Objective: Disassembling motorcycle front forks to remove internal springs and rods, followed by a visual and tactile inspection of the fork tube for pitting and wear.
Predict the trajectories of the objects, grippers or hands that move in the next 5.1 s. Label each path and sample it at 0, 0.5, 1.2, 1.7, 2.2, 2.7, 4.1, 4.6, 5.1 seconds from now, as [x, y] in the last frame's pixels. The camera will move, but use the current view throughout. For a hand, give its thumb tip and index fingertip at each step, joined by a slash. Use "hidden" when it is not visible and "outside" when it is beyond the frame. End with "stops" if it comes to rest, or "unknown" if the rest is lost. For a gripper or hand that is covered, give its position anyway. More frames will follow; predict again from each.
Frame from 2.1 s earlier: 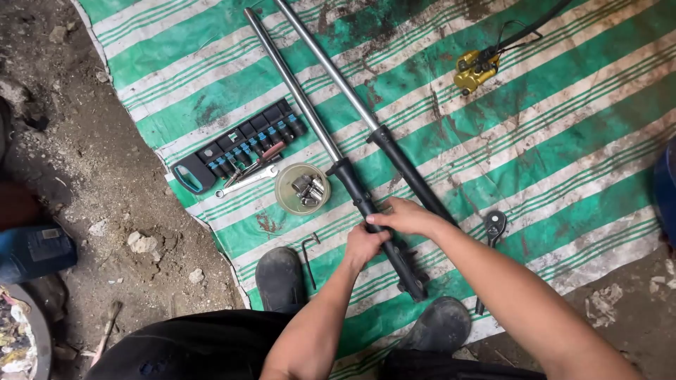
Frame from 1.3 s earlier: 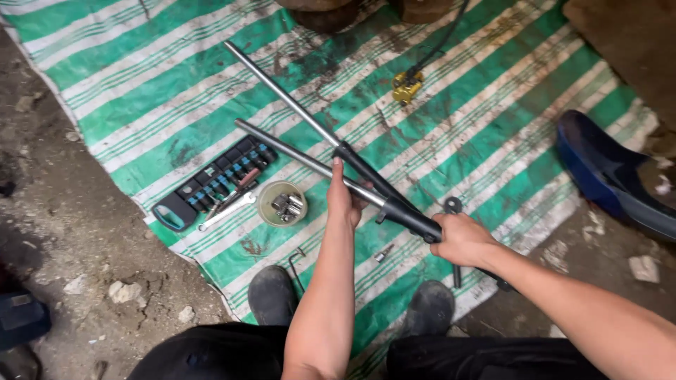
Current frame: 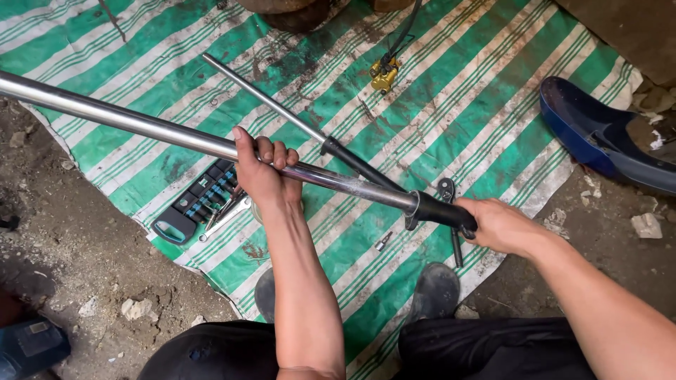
chrome inner fork tube with damper rod: [259, 158] [250, 169] [244, 171] [243, 169] [224, 167] [246, 157] [259, 148] [290, 147] [305, 166]
black outer fork slider: [472, 224] [513, 222] [541, 207] [542, 214] [568, 173] [491, 154] [431, 138] [418, 126] [420, 121]
left hand: [231, 134]/[248, 138] [213, 160]/[239, 171] [201, 158]/[230, 173] [219, 153]/[239, 173] [205, 142]/[215, 156] [229, 137]/[239, 153] [265, 140]/[262, 153] [310, 143]/[308, 156] [323, 165]/[321, 173]
right hand: [473, 239]/[463, 227] [509, 238]/[504, 228] [525, 222]/[514, 207] [537, 229]/[528, 229] [563, 198]/[565, 171] [493, 169]/[498, 141] [421, 142]/[414, 127] [412, 127]/[405, 119] [406, 125]/[403, 113]

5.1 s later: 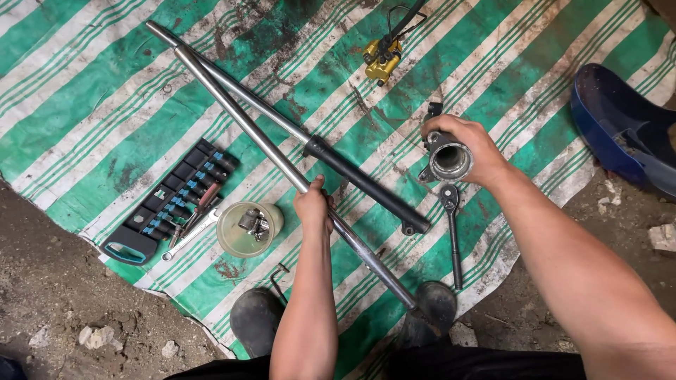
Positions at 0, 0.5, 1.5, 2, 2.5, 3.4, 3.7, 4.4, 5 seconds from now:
chrome inner fork tube with damper rod: [296, 177] [289, 179] [271, 170] [246, 215] [246, 272] [203, 358] [203, 370] outside outside
black outer fork slider: [443, 142] [439, 144] [430, 145] [503, 236] stops
left hand: [318, 177]/[315, 186] [313, 175]/[309, 185] [295, 162]/[290, 181] [251, 200]/[248, 215] [291, 264]/[283, 278] outside outside outside outside
right hand: [426, 149]/[423, 135] [427, 157]/[423, 134] [435, 149]/[436, 131] [443, 235]/[431, 212] [376, 299]/[397, 297] outside/[473, 354] [498, 373]/[483, 338] [465, 370]/[476, 350] outside/[480, 346]

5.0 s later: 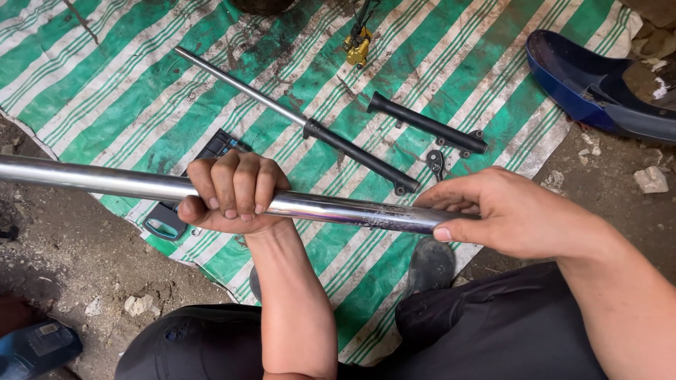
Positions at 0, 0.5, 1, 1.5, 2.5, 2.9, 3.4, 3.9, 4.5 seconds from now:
chrome inner fork tube with damper rod: [211, 192] [213, 192] [224, 163] [230, 151] [231, 137] [234, 139] [237, 147] [244, 150] [232, 155]
left hand: [186, 204]/[208, 205] [208, 204]/[225, 205] [217, 140]/[243, 153] [221, 138]/[235, 140] [252, 136]/[232, 126] [255, 141]/[234, 130] [211, 142]/[232, 124] [223, 124]/[235, 145] [200, 129]/[210, 142]
right hand: [449, 238]/[426, 214] [411, 223]/[419, 194] [434, 207]/[416, 169] [467, 190]/[450, 164] [458, 193]/[439, 166] [445, 185]/[436, 165] [442, 161]/[461, 213] [446, 199]/[431, 206] [526, 187]/[485, 192]

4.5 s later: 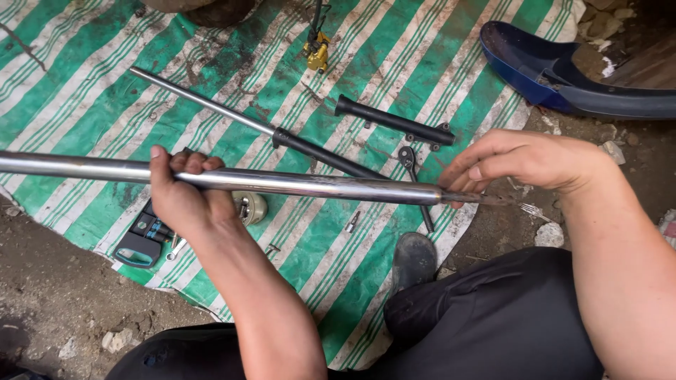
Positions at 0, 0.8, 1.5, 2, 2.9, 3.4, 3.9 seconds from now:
chrome inner fork tube with damper rod: [190, 175] [204, 172] [211, 164] [213, 165] [225, 168] [241, 170] [245, 169]
left hand: [152, 152]/[164, 164] [162, 154]/[166, 155] [184, 150]/[191, 149] [185, 150]/[192, 149] [179, 155]/[179, 150] [193, 153]/[196, 149] [209, 145]/[216, 150]
right hand: [482, 175]/[446, 184] [514, 196]/[482, 197] [503, 189]/[482, 171] [505, 186]/[491, 171] [517, 182]/[490, 176] [521, 198]/[489, 168] [421, 235]/[405, 205]

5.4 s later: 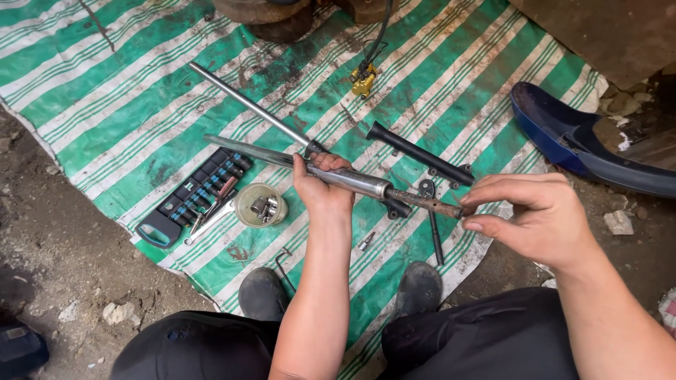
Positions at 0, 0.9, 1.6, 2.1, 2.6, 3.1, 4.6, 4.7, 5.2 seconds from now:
chrome inner fork tube with damper rod: [301, 165] [307, 162] [319, 151] [328, 146] [316, 161] [297, 150] [267, 179] [267, 175] [247, 178]
left hand: [294, 153]/[310, 159] [302, 160]/[322, 158] [318, 148]/[327, 142] [359, 155]/[343, 134] [296, 146]/[304, 150] [305, 140]/[312, 148] [252, 174]/[265, 115] [231, 163]/[233, 110] [182, 186]/[234, 187]
right hand: [468, 232]/[469, 204] [479, 215]/[481, 190] [508, 174]/[513, 162] [521, 163]/[523, 151] [494, 221]/[493, 217] [444, 231]/[446, 200] [442, 219]/[455, 193] [449, 217]/[458, 188] [432, 220]/[436, 191]

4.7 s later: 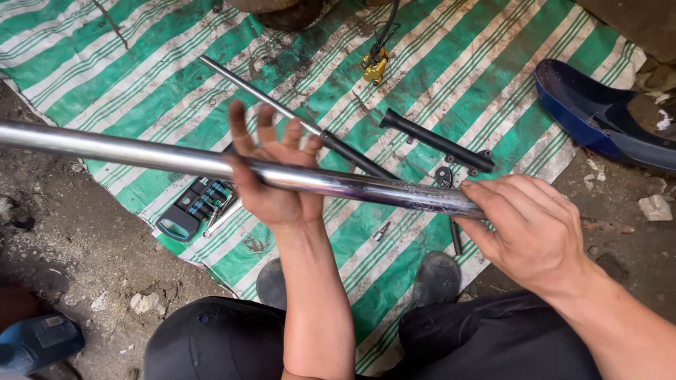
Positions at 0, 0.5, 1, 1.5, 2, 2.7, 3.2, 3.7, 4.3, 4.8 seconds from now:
chrome inner fork tube with damper rod: [269, 174] [250, 176] [323, 181] [310, 189] [316, 177] [348, 173] [335, 174] [308, 157] [297, 167] [291, 163]
left hand: [232, 163]/[233, 106] [184, 186]/[236, 187] [119, 203]/[165, 141] [154, 231]/[175, 166] [159, 194]/[191, 144] [216, 145]/[243, 138] [326, 165]/[314, 162] [301, 146]/[285, 154] [325, 174]/[290, 164] [326, 180]/[294, 166]
right hand: [461, 214]/[471, 184] [443, 216]/[448, 186] [478, 196]/[488, 180] [471, 186]/[472, 179] [466, 184]/[468, 180] [466, 208]/[459, 192] [446, 222]/[441, 215] [369, 196]/[377, 192] [356, 210]/[360, 199] [356, 191]/[357, 192]

